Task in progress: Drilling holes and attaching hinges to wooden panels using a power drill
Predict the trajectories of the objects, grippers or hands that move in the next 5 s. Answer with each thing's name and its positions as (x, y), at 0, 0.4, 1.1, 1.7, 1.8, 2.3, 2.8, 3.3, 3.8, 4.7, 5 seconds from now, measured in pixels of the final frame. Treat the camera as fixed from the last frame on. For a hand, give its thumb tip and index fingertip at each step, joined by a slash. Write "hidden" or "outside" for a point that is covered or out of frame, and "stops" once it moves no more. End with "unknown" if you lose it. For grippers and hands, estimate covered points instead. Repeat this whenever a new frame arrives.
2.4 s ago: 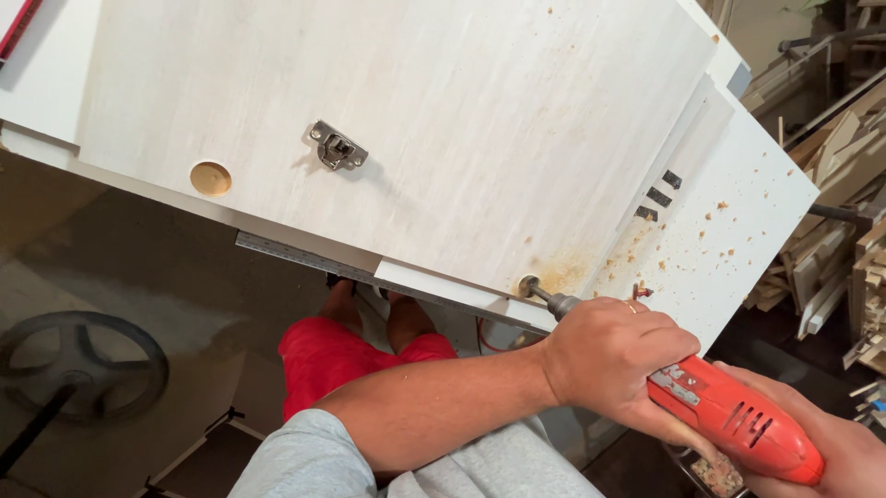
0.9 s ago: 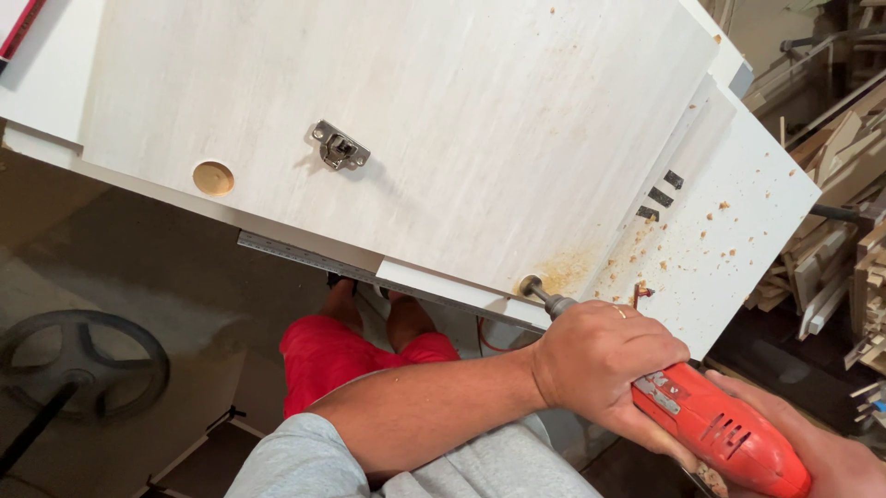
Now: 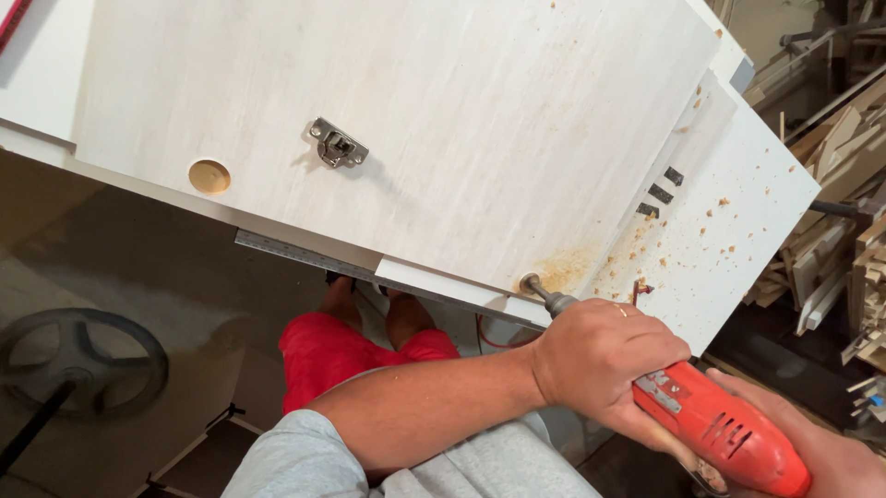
right hand: outside/(719, 371) (727, 472)/(713, 370) (718, 477)/(713, 370) outside/(715, 372) outside/(715, 371) (721, 479)/(710, 375) (718, 495)/(715, 371) (724, 480)/(712, 369) (730, 488)/(719, 371) (716, 463)/(708, 373) (708, 491)/(709, 369)

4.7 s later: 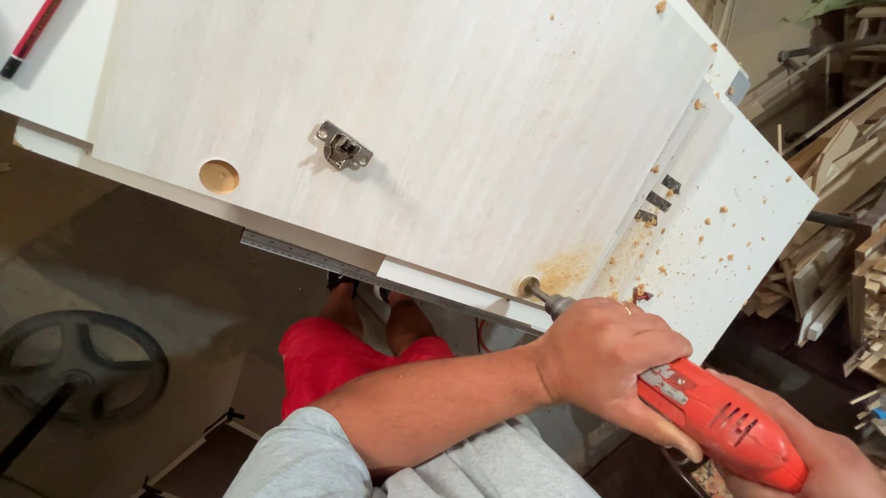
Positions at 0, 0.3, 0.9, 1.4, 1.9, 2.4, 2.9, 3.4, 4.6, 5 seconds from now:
red power drill: (692, 397) (678, 408) (689, 391) (674, 393) (686, 393) (684, 395) (681, 400) (684, 391) stops
left hand: (694, 462)/(661, 366) (682, 472)/(664, 370) (688, 459)/(667, 360) (669, 464)/(660, 358) (686, 459)/(658, 365) stops
right hand: (716, 464)/(708, 376) (708, 494)/(709, 373) (719, 461)/(708, 372) (718, 493)/(714, 369) (715, 473)/(704, 374) (704, 480)/(704, 374) (705, 486)/(708, 375) (721, 480)/(710, 370) (705, 466)/(701, 374) (714, 468)/(705, 373)

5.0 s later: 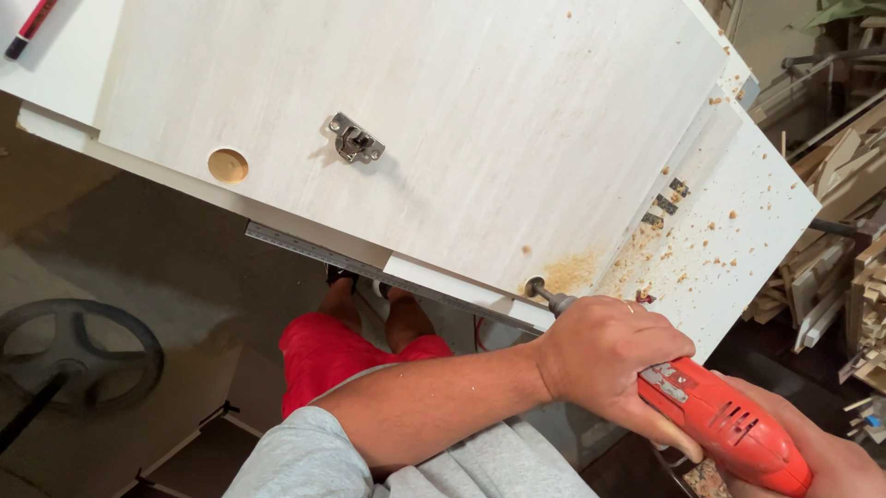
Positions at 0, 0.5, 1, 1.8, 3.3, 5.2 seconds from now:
red power drill: (694, 396) (692, 406) (689, 410) (723, 440) (739, 328) (709, 297)
left hand: (693, 461)/(671, 363) (693, 471)/(671, 371) (529, 240)/(526, 189) (526, 262)/(523, 178) (542, 259)/(531, 182) unknown
right hand: (718, 473)/(711, 378) (723, 477)/(713, 377) (724, 480)/(699, 392) outside/(752, 413) (709, 353)/(694, 331) (707, 337)/(677, 328)

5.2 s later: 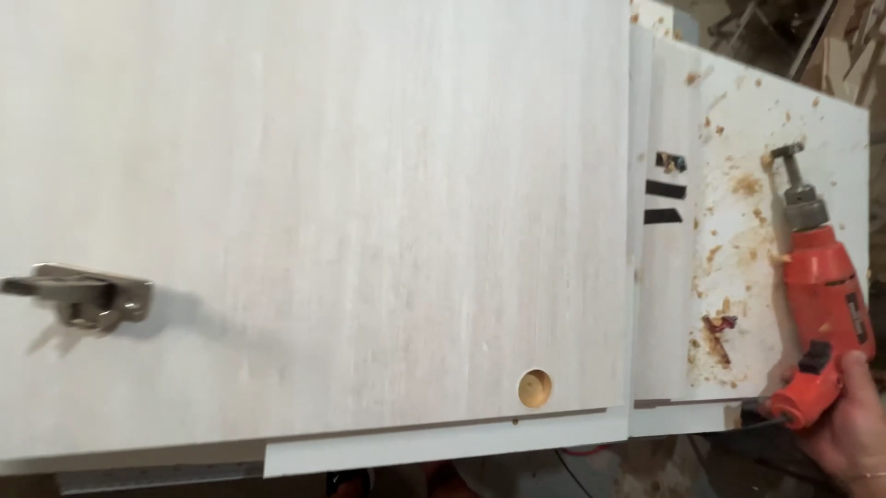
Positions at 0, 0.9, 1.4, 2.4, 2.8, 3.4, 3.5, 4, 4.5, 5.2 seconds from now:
red power drill: (822, 293) (797, 289) stops
metal cabinet hinge: (86, 296) (86, 296) (86, 296) outside outside outside outside outside (508, 400) (510, 397)

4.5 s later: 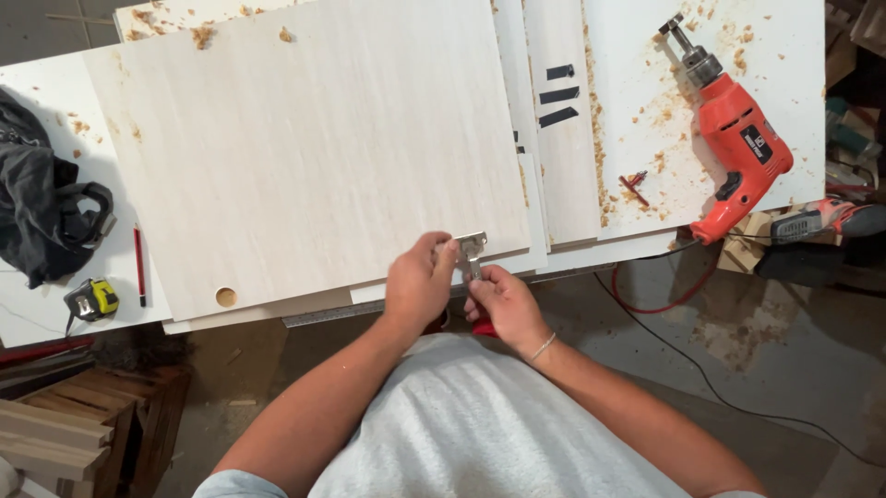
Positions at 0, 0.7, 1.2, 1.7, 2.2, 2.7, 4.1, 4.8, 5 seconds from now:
red power drill: (735, 127) (735, 127) (735, 127) (735, 127) (735, 127) (735, 127) (768, 132) (611, 274) (607, 273)
metal cabinet hinge: (469, 253) (476, 253) (473, 253) (474, 253) (474, 253) (477, 254) (319, 230) (324, 236) (324, 236)
left hand: (453, 242)/(449, 242) (470, 246)/(458, 226) (455, 271)/(460, 260) (453, 270)/(462, 254) (461, 274)/(462, 255) (470, 252)/(467, 233) (323, 231)/(316, 231) (464, 265)/(453, 246) (467, 261)/(456, 243)
right hand: (473, 285)/(467, 281) (476, 280)/(469, 288) (499, 270)/(481, 251) (496, 266)/(481, 253) (488, 268)/(482, 258) (477, 285)/(472, 279) (814, 192)/(779, 189) (664, 355)/(665, 290) (655, 354)/(657, 283)

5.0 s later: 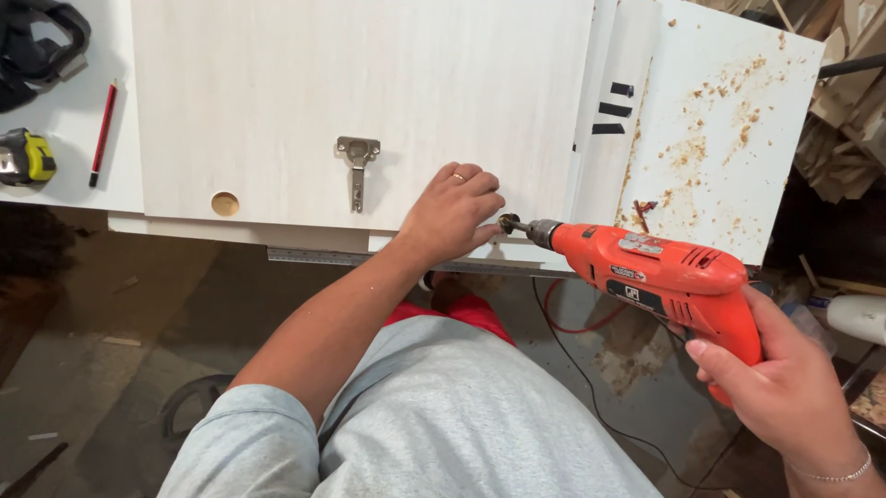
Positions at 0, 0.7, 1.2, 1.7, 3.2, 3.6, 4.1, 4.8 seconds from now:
red power drill: (645, 270) (631, 268) (615, 269) (601, 253) (567, 243) (575, 249) (591, 258) (587, 259)
left hand: (499, 230)/(493, 209) (492, 228)/(490, 210) (494, 224)/(491, 207) (489, 226)/(489, 207) (583, 285)/(552, 230) (588, 295)/(558, 231) (585, 307)/(550, 246) (585, 306)/(554, 242)
right hand: (699, 345)/(706, 285) (683, 346)/(699, 270) (673, 344)/(675, 254) (667, 317)/(639, 239) (664, 315)/(650, 233) (667, 292)/(651, 231) (721, 316)/(681, 229) (726, 312)/(680, 224)

